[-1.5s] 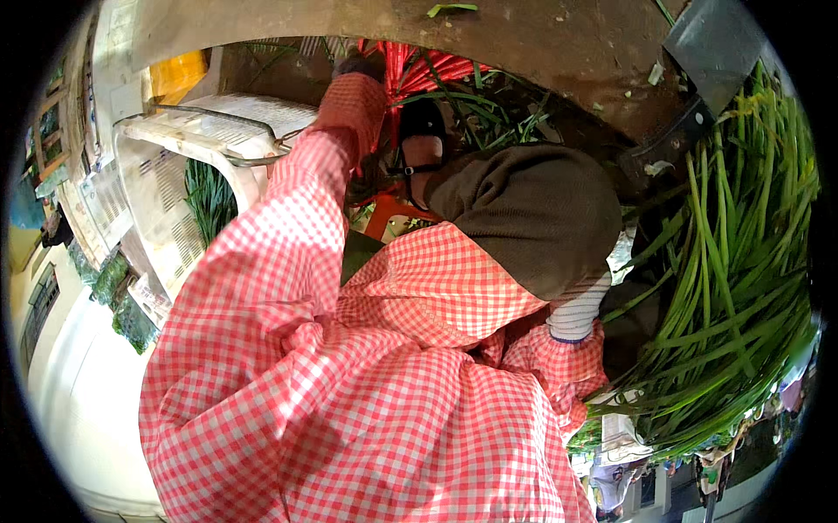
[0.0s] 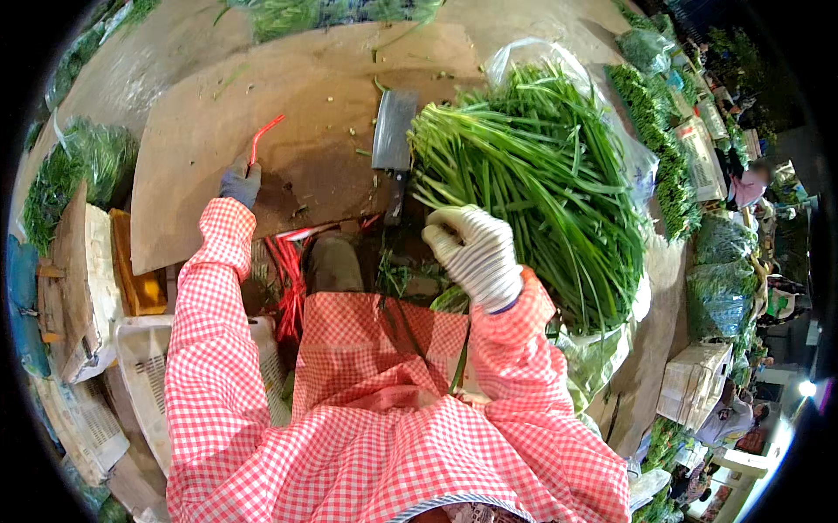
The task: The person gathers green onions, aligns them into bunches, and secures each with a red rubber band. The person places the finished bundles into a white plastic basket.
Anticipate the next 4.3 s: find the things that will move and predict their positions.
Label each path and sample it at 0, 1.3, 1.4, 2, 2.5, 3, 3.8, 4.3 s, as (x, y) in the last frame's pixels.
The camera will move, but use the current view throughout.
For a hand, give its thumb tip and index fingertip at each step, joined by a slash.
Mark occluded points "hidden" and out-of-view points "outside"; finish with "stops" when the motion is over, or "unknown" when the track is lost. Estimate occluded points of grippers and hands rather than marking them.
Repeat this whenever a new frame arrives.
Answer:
red tie strip: (258, 135) (248, 172) stops
bunch of green onions: hidden (544, 167) (541, 167) (466, 209) (443, 231) (443, 229) (438, 233) (251, 268)
left hand: (256, 165)/(251, 166) (480, 168)/(466, 168) (476, 167)/(465, 169) (412, 179)/(427, 179) (388, 181)/(417, 171) (389, 182)/(412, 177) (394, 192)/(408, 182) (109, 227)/(132, 179)
right hand: (434, 231)/(440, 221) (545, 151)/(557, 131) (538, 151)/(551, 132) (445, 184)/(451, 166) (418, 185)/(422, 180) (459, 156)/(446, 150) (448, 197)/(472, 199) (455, 189)/(460, 185)

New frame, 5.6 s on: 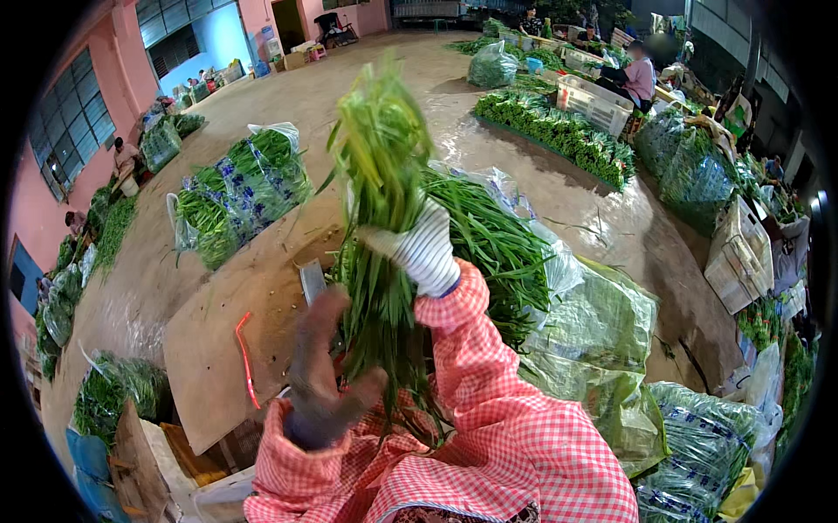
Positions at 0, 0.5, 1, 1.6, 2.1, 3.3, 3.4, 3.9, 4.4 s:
bunch of green onions: (386, 235) (388, 201) (328, 272) (200, 297) (238, 301) (224, 306) (227, 312) (212, 329) (281, 467)
left hand: (386, 364)/(345, 295) (333, 298)/(362, 260) (228, 289)/(236, 264) (179, 270)/(177, 260) (236, 270)/(232, 255) (215, 276)/(214, 262) (218, 280)/(217, 264) (170, 297)/(174, 283) (209, 477)/(215, 471)
right hand: (363, 234)/(372, 189) (354, 216)/(369, 180) (346, 284)/(359, 244) (323, 315)/(323, 298) (241, 296)/(241, 273) (207, 301)/(211, 278) (208, 316)/(221, 296) (291, 251)/(290, 248) (347, 351)/(349, 352)

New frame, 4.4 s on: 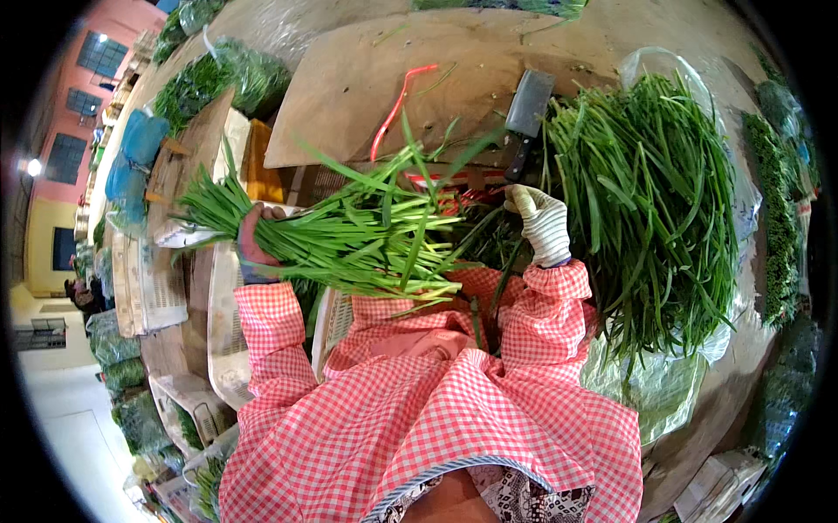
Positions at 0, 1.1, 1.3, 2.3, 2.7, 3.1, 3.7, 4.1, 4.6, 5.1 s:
red tie strip: (397, 107) (397, 107) (386, 116) (419, 66) stops
bunch of green onions: (340, 238) (344, 253) (340, 248) (309, 226) (343, 267) (349, 283) (355, 272) (351, 257) stops
left hand: (254, 206)/(265, 202) (266, 217)/(265, 211) (269, 227)/(266, 222) (265, 211)/(272, 213) (277, 223)/(283, 221) (271, 248)/(278, 248) (281, 233)/(290, 234) (280, 203)/(285, 205) (262, 224)/(271, 222) (267, 216)/(279, 210)
right hand: (518, 186)/(514, 187) (462, 167)/(467, 151) (422, 137)/(427, 121) (387, 184)/(390, 178) (472, 206)/(468, 203) (478, 199)/(478, 198) (463, 161)/(465, 162) (426, 214)/(435, 215) (484, 222)/(493, 222) (431, 231)/(433, 224)

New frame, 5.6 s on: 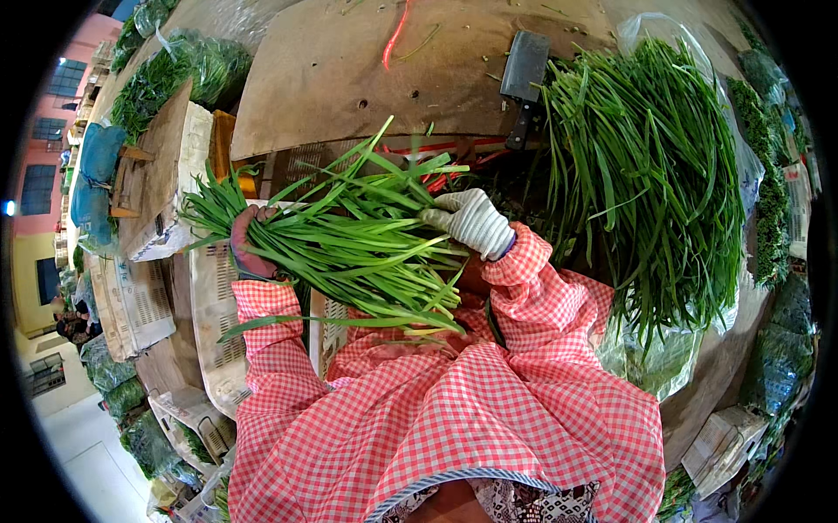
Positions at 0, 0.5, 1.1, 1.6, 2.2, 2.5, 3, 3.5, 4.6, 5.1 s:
bunch of green onions: (338, 246) (341, 241) (345, 250) (352, 263) (352, 231) (353, 225) (361, 225) stops
left hand: (242, 217)/(256, 208) (251, 224)/(258, 227) (249, 229)/(259, 227) (269, 260)/(276, 255) (264, 225)/(285, 207) (267, 224)/(288, 207) (278, 228)/(298, 209) stops
right hand: (429, 212)/(431, 208) (510, 185)/(519, 192) (487, 162)/(487, 158) (493, 195)/(488, 190) (499, 203)/(503, 184) (447, 186)/(451, 163) (539, 168)/(531, 174) (459, 210)/(453, 190) (480, 171)/(473, 174) (494, 189)/(497, 169)

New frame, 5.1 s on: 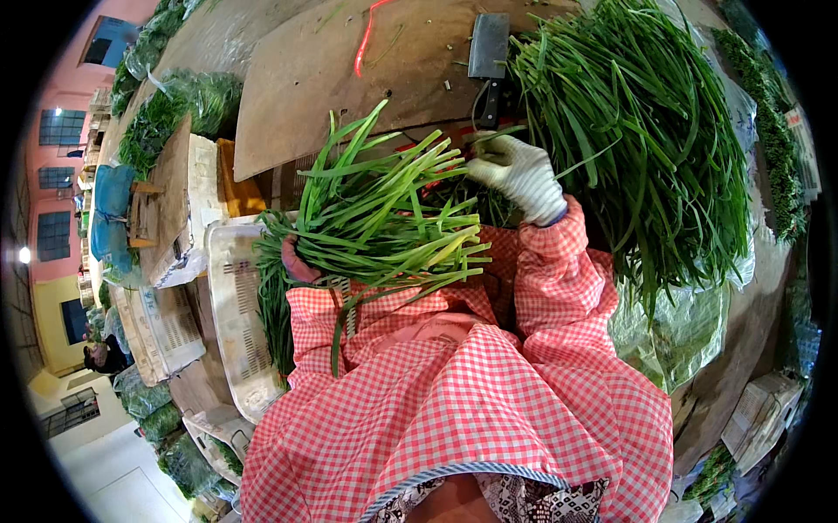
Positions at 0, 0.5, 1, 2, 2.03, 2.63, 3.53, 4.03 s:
bunch of green onions: (367, 226) (365, 230) (364, 229) (352, 246) (352, 247) (362, 259) (355, 252) (353, 260)
left hand: (289, 234)/(303, 218) (289, 230)/(307, 214) (284, 237)/(297, 224) (282, 243)/(295, 229) (282, 245)/(295, 230) (287, 245)/(301, 231) (272, 231)/(280, 221) (264, 248)/(276, 233)
right hand: (469, 168)/(473, 149) (426, 173)/(425, 159) (453, 166)/(453, 152) (434, 162)/(433, 156) (446, 153)/(444, 151) (390, 130)/(394, 130) (422, 196)/(432, 185) (512, 161)/(521, 148)

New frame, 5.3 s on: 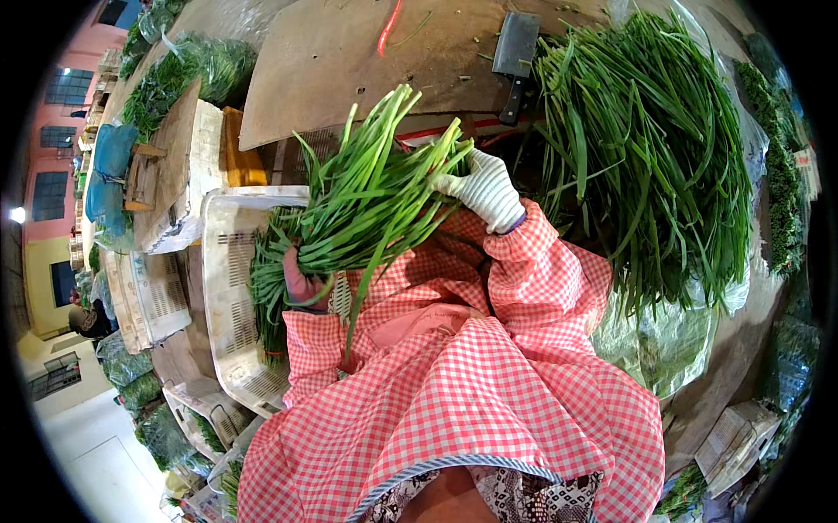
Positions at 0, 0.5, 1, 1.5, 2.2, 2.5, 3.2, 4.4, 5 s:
bunch of green onions: (356, 212) (372, 208) (373, 213) (377, 211) (375, 214) (376, 212) (376, 212) stops
left hand: (291, 244)/(305, 233) (293, 240)/(307, 228) (300, 242)/(309, 229) (309, 250)/(309, 232) (301, 240)/(313, 227) (305, 245)/(309, 228) (309, 245)/(313, 229) (330, 241)/(304, 220) (305, 233)/(308, 217)
right hand: (432, 182)/(442, 154) (549, 137)/(543, 146) (479, 165)/(478, 162) (549, 149)/(547, 154) (487, 168)/(488, 164) (498, 163)/(496, 151) (528, 135)/(524, 136) (529, 153)/(524, 145) (461, 160)/(455, 152)

